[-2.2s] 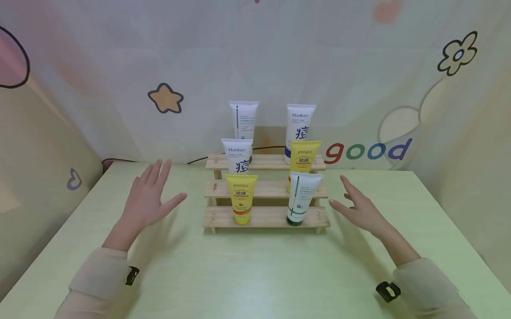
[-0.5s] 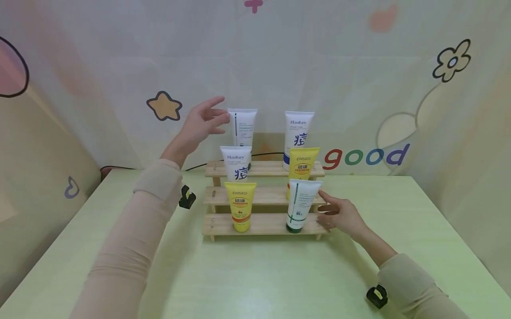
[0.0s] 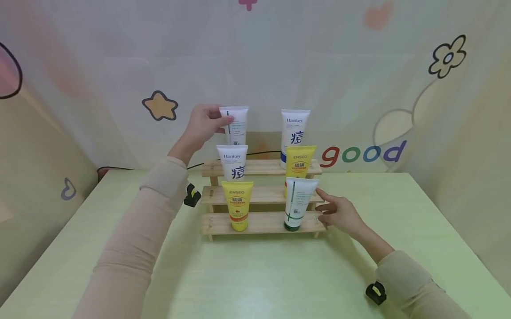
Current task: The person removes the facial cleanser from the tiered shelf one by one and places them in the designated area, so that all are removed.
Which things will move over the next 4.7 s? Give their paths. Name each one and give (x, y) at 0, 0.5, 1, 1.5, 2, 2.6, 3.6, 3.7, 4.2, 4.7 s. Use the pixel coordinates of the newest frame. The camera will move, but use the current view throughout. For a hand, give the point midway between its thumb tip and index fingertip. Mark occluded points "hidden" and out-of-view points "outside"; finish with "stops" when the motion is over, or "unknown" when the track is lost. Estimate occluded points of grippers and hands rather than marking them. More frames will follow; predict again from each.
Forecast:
white tube with green cap: (236, 134) (212, 125) (170, 131) (153, 168) (163, 201) (172, 209) (172, 213) stops
left hand: (238, 119) (212, 107) (172, 109) (156, 142) (170, 174) (180, 183) (205, 130) (216, 121) (266, 101) (285, 113)

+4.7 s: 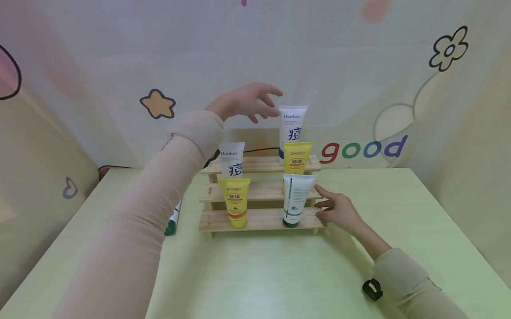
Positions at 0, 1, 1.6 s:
white and blue Hankey tube: (291, 134) (289, 135) (272, 108)
left hand: (282, 109) (286, 120) (268, 92)

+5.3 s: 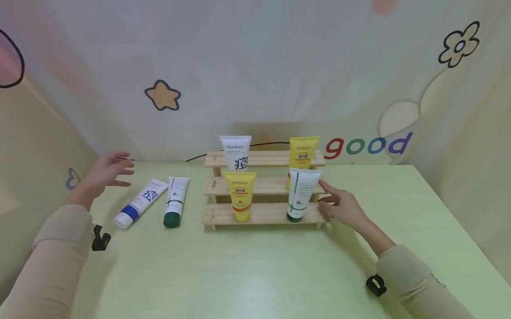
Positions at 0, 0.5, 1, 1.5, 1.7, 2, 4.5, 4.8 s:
white and blue Hankey tube: (236, 159) (236, 159) (236, 159) (238, 158) (233, 157) (217, 153) (118, 202) (114, 201)
left hand: (142, 157) (174, 143) (220, 142) (240, 148) (235, 145) (219, 137) (131, 181) (130, 177)

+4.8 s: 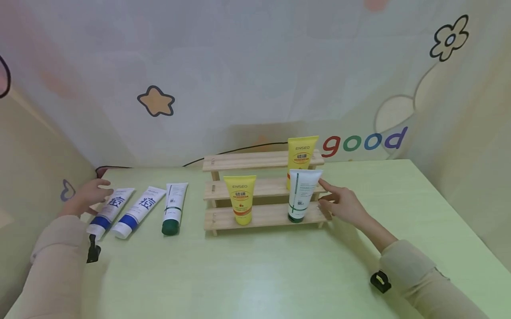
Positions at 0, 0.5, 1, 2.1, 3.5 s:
left hand: (125, 185) (146, 153) (193, 132) (291, 140) unknown

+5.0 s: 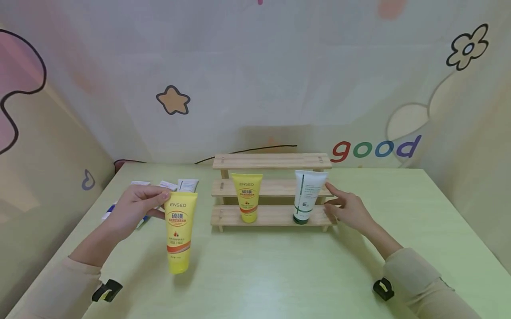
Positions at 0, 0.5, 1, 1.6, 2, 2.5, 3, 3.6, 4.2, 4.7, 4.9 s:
yellow cleanser tube: (180, 231) (164, 270) (162, 278) (162, 275) stops
yellow cleanser tube: (248, 198) (248, 198) (248, 198) (248, 198) (248, 198) (248, 198) (248, 197) (250, 200) (238, 201) (209, 206) (195, 207)
left hand: (183, 193) (175, 224) (175, 234) (170, 231) (182, 211) (221, 187) (250, 192) (254, 195) (243, 196) (216, 201) (202, 203)

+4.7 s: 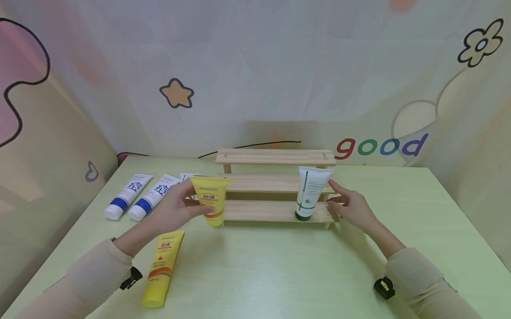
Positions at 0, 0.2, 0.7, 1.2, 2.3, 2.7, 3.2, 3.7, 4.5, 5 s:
yellow cleanser tube: (212, 201) (197, 202) (152, 211) (129, 230) (118, 258) stops
left hand: (218, 196) (204, 198) (166, 205) (143, 218) (132, 236) (133, 232) (136, 213) (186, 183) (265, 176) (296, 179)

